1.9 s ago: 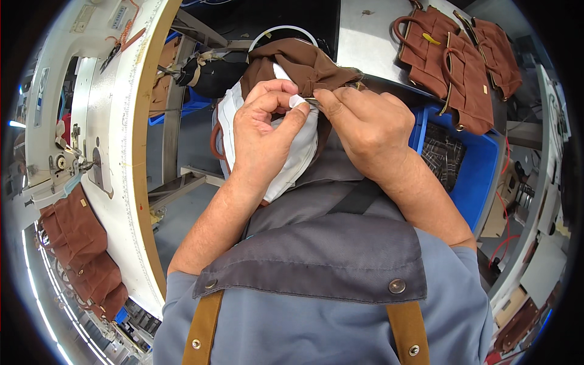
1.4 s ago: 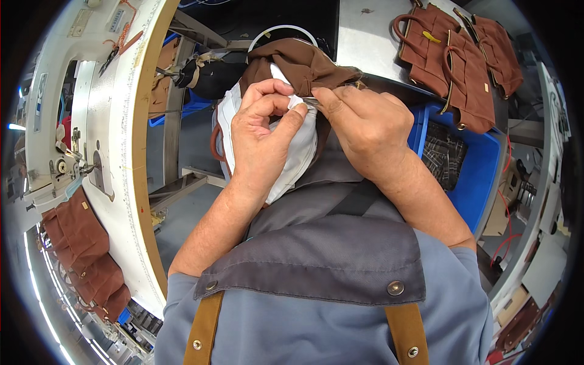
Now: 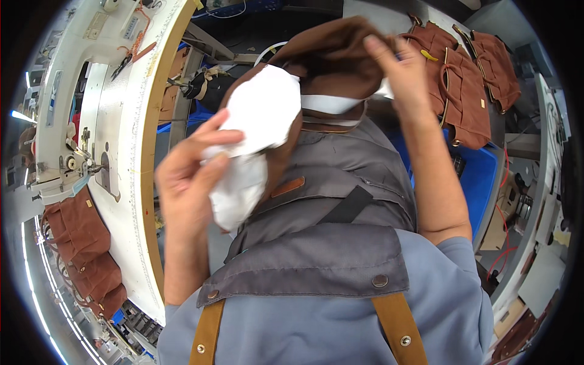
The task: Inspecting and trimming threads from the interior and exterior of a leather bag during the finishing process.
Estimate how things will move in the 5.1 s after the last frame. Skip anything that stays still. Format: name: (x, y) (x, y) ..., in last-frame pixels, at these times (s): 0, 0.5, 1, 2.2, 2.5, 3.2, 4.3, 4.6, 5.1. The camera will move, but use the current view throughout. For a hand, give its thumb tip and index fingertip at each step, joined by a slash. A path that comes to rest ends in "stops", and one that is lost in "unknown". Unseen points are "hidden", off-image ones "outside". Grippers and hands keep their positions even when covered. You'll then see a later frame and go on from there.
inside-out white and brown handbag: (260, 137) (285, 127) (249, 289) (284, 191) (284, 194) (277, 198) (279, 202) (278, 201) (281, 197)
dark brown fabric lining: (330, 62) (441, 32) (88, 104) (311, 122) (268, 76) (251, 100) stops
metal thread snips: (394, 44) hidden hidden (368, 136) (366, 134) (329, 152) (309, 154) (308, 152) (329, 152)
left hand: (227, 158)/(226, 154) (195, 187)/(193, 190) (249, 135)/(229, 91) (321, 132)/(316, 115) (317, 148)/(310, 141) (286, 152)/(286, 150) (291, 154)/(286, 155) (290, 149)/(285, 150) (287, 144)/(285, 145)

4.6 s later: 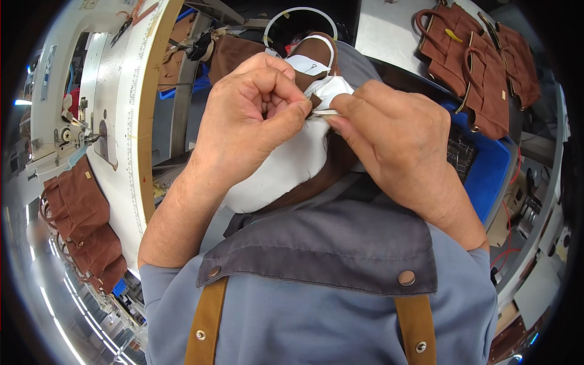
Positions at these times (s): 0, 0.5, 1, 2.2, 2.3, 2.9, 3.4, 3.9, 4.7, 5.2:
inside-out white and brown handbag: (287, 167) (291, 163) (292, 162) (302, 164) (301, 164) (304, 165) (307, 164) (299, 161) (293, 149) (281, 147)
dark brown fabric lining: (260, 53) (260, 56) (261, 64) (263, 68) (263, 67) (264, 70) (263, 69) (263, 70) (284, 85) (270, 61)
metal thread snips: (326, 113) (349, 115) (359, 109) (323, 114) (322, 113) (326, 111) (325, 110) (327, 108) (381, 105) (373, 59)
left hand: (306, 107)/(299, 109) (301, 102)/(300, 104) (291, 99)/(288, 97) (299, 115)/(289, 117) (300, 114)/(289, 117) (306, 112)/(296, 117) (307, 112)/(299, 116) (303, 107)/(291, 115) (254, 80)/(251, 78) (218, 34)/(233, 27)
right hand: (341, 126)/(343, 105) (329, 121)/(326, 108) (331, 116)/(333, 107) (346, 128)/(345, 105) (346, 130)/(345, 107) (354, 125)/(351, 108) (353, 123)/(350, 106) (349, 123)/(345, 97) (355, 105)/(362, 104) (333, 69)/(326, 35)

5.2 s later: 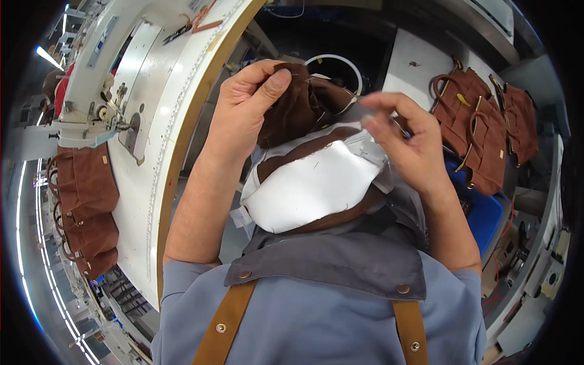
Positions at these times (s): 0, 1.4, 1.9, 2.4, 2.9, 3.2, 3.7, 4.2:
inside-out white and brown handbag: (315, 182) (328, 176) (330, 147) (321, 144) (318, 141) (314, 142) (301, 141) (313, 126)
dark brown fabric lining: (301, 102) (433, 74) stops
metal thread snips: (398, 125) (392, 144) (451, 130) (404, 184) (405, 181) (387, 179) (348, 176) (390, 140)
left hand: (289, 78)/(299, 74) (319, 200)/(308, 133) (292, 179)/(264, 174) (294, 194)/(284, 177) (264, 185)/(256, 196) (259, 194)/(258, 204) (279, 170)/(268, 180) (281, 166)/(268, 167)
right hand: (367, 128)/(366, 99) (362, 142)/(374, 148) (425, 115)/(417, 132) (381, 181)/(396, 184) (386, 177)/(399, 179) (399, 170)/(406, 174) (337, 184)/(325, 147) (362, 140)/(362, 136)

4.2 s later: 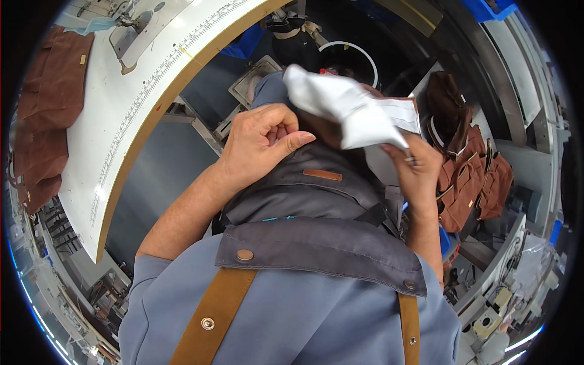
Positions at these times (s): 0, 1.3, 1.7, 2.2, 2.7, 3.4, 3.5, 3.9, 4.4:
inside-out white and brown handbag: (356, 114) (377, 152) (390, 172) (415, 167) (402, 162) (399, 158) (399, 160) (407, 165) (408, 164)
metal thread snips: (412, 160) (437, 152) (444, 180) (456, 202) (448, 177) (448, 190) stops
left hand: (309, 140)/(292, 135) (351, 182)/(351, 179) (401, 138)/(419, 104) (406, 176)/(410, 177) (407, 185)/(407, 176) (398, 143)/(420, 140) (402, 157)/(425, 150) (433, 169)/(441, 168) (436, 165)/(443, 165)
right hand: (386, 147)/(390, 144) (431, 148)/(426, 141) (430, 170)/(438, 159) (443, 197)/(455, 195) (441, 162)/(435, 187) (443, 172)/(432, 167) (442, 175)/(431, 171) (443, 174)/(430, 166) (441, 173)/(432, 193)

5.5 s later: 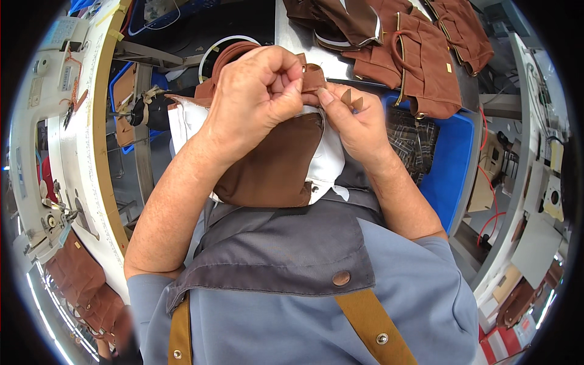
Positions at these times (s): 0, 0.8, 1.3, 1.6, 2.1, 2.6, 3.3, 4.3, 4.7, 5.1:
inside-out white and brown handbag: (266, 139) (250, 139) (252, 132) (252, 132) (266, 119) (339, 68) (309, 75) (219, 141) (241, 123) (250, 112)
metal thread snips: (352, 101) (333, 81) (347, 85) (354, 89) (390, 44) (496, 42) hidden outside outside (244, 7)
left hand: (294, 88)/(290, 80) (256, 57)/(256, 35) (109, 41)/(103, 34) unknown
right hand: (321, 97)/(300, 95) (290, 83)/(285, 89) (314, 79)/(311, 99) (325, 78)/(323, 98) (351, 34)/(346, 50) (466, 13)/(452, 8) unknown

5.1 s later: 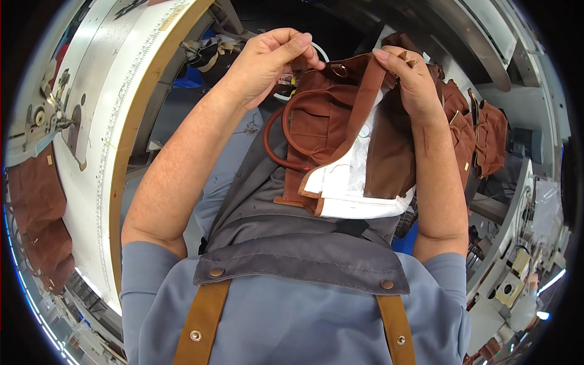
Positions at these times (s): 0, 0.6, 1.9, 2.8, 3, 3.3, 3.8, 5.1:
inside-out white and brown handbag: (351, 137) (348, 138) (345, 142) (342, 145) stops
metal thread snips: (408, 60) (380, 55) (403, 66) (396, 64) stops
left hand: (307, 36)/(310, 54) outside (326, 75)/(326, 60) (317, 65)/(319, 58) (292, 54)/(294, 48) (304, 74)/(298, 63) (321, 66)/(319, 63) (290, 80)/(288, 71)
right hand: (377, 52)/(377, 70) (348, 48)/(357, 69) (374, 59)/(373, 75) (368, 56)/(367, 71) stops

